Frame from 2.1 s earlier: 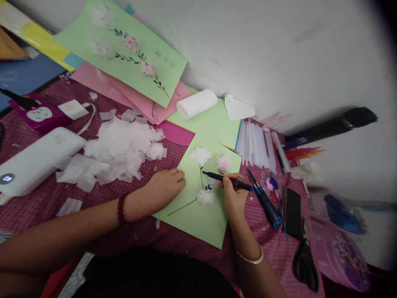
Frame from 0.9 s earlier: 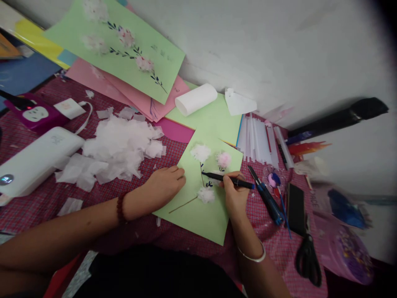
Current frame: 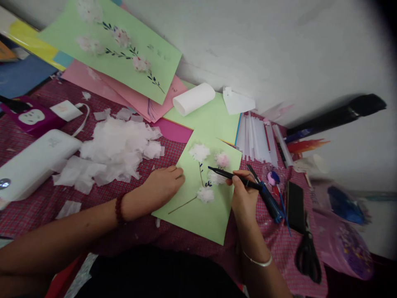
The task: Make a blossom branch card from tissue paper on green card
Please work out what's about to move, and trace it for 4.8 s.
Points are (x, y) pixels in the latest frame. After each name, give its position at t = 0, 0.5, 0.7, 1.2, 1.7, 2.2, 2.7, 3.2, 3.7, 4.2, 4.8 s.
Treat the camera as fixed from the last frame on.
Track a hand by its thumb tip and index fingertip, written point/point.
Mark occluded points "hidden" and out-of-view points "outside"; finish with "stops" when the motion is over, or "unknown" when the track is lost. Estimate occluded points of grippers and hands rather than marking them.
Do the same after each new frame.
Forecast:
black marker pen with blue end: (235, 177) (283, 185) (303, 188) (236, 191) (230, 189) (229, 189) (294, 194) (309, 193) (257, 203) (234, 197) (232, 196)
left hand: (177, 184)/(179, 184) (178, 181)/(181, 183) (182, 183)/(180, 183) (179, 184)/(179, 183) (180, 184)/(181, 182) (180, 184)/(181, 181) (180, 182)/(181, 182) (183, 183)/(182, 179) (184, 191)/(188, 183) (188, 202)/(187, 200) (189, 202)/(186, 200)

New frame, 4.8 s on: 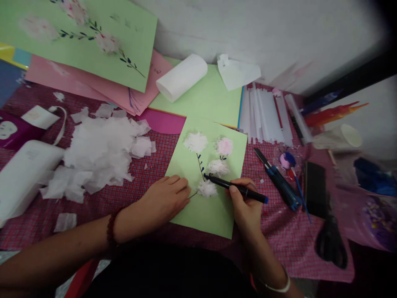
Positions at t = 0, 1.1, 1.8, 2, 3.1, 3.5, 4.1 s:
black marker pen with blue end: (236, 188) (225, 162) (228, 164) (225, 164) (224, 161) (231, 168) (225, 167)
left hand: (188, 199)/(186, 197) (187, 211)/(188, 197) (185, 209)/(188, 200) (185, 208)/(187, 201) (181, 206)/(184, 204) (180, 204)/(189, 200) (180, 204)/(188, 200)
right hand: (231, 185)/(232, 186) (225, 160)/(225, 159) (225, 162)/(225, 161) (224, 162)/(223, 161) (223, 160)/(223, 159) (230, 164)/(229, 164) (224, 166)/(223, 166)

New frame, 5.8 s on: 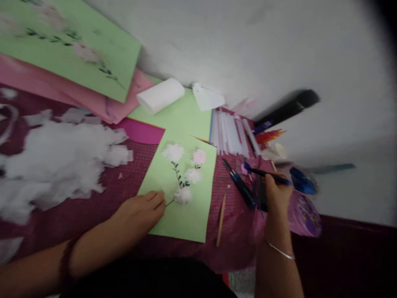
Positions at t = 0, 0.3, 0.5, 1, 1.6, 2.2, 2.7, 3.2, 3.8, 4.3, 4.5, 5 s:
black marker pen with blue end: (269, 175) (232, 174) (204, 173) (197, 173) (198, 175) (201, 181) (199, 179) (202, 181) (277, 173) (272, 179) (241, 180) (207, 186)

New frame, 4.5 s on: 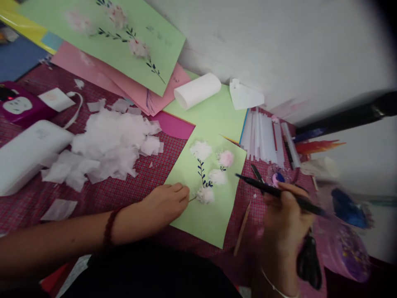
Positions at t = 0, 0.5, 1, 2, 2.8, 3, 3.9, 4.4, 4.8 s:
black marker pen with blue end: (280, 194) (236, 192) (231, 193) (232, 188) (228, 186) (237, 188) (232, 193) (234, 194) (259, 182)
right hand: (284, 193)/(282, 189) (236, 188)/(232, 189) (230, 189)/(227, 189) (232, 186)/(232, 185) (229, 184)/(228, 184) (241, 186)/(239, 187) (232, 189)/(229, 191) (234, 189)/(232, 192) (267, 187)/(264, 182)

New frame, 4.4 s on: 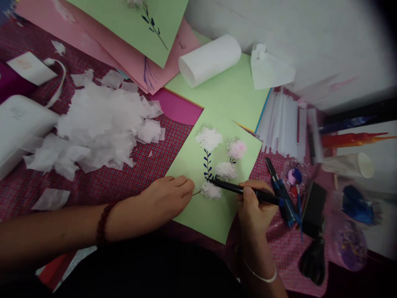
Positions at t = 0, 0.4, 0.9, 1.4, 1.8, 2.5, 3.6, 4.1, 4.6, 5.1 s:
black marker pen with blue end: (245, 191) (277, 181) (395, 221) (327, 196) (365, 219) (289, 207) (293, 206) (301, 211) (280, 202) (258, 194)
green card with four tissue blossoms: (208, 175) (208, 175) (208, 175) (208, 175) (208, 175) (206, 175) (221, 187) (222, 148) (219, 153) (219, 153)
left hand: (181, 197)/(188, 197) (177, 197)/(185, 198) (180, 192)/(179, 195) (177, 154)/(164, 163) (179, 164)/(175, 166) (177, 167)/(177, 167) (198, 172)/(195, 180) (192, 136)/(196, 127) (194, 225)/(201, 210) (195, 234)/(199, 214)
right hand: (246, 186)/(242, 189) (287, 187)/(285, 180) outside (333, 198)/(333, 196) (389, 224)/(367, 227) (310, 208)/(297, 213) (312, 216)/(301, 219) (329, 231)/(314, 218) (291, 203)/(284, 200) (262, 192)/(260, 193)

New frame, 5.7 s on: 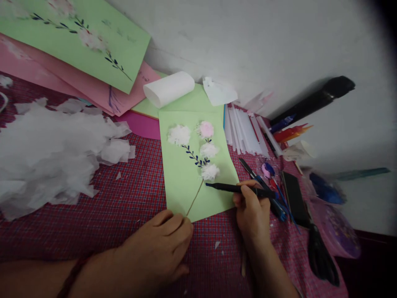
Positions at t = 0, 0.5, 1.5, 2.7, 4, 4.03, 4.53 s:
black marker pen with blue end: (242, 190) (241, 188) (246, 189) (233, 187) (234, 187) (234, 187) (245, 192)
left hand: (191, 265)/(189, 241) (190, 262)/(190, 237) (189, 252)/(193, 234) (183, 250)/(188, 238) stops
right hand: (242, 185)/(241, 187) (242, 185)/(242, 187) (250, 185)/(248, 188) (235, 184)/(233, 186) (235, 182)/(234, 185) (235, 182)/(234, 185) (249, 189)/(243, 187)

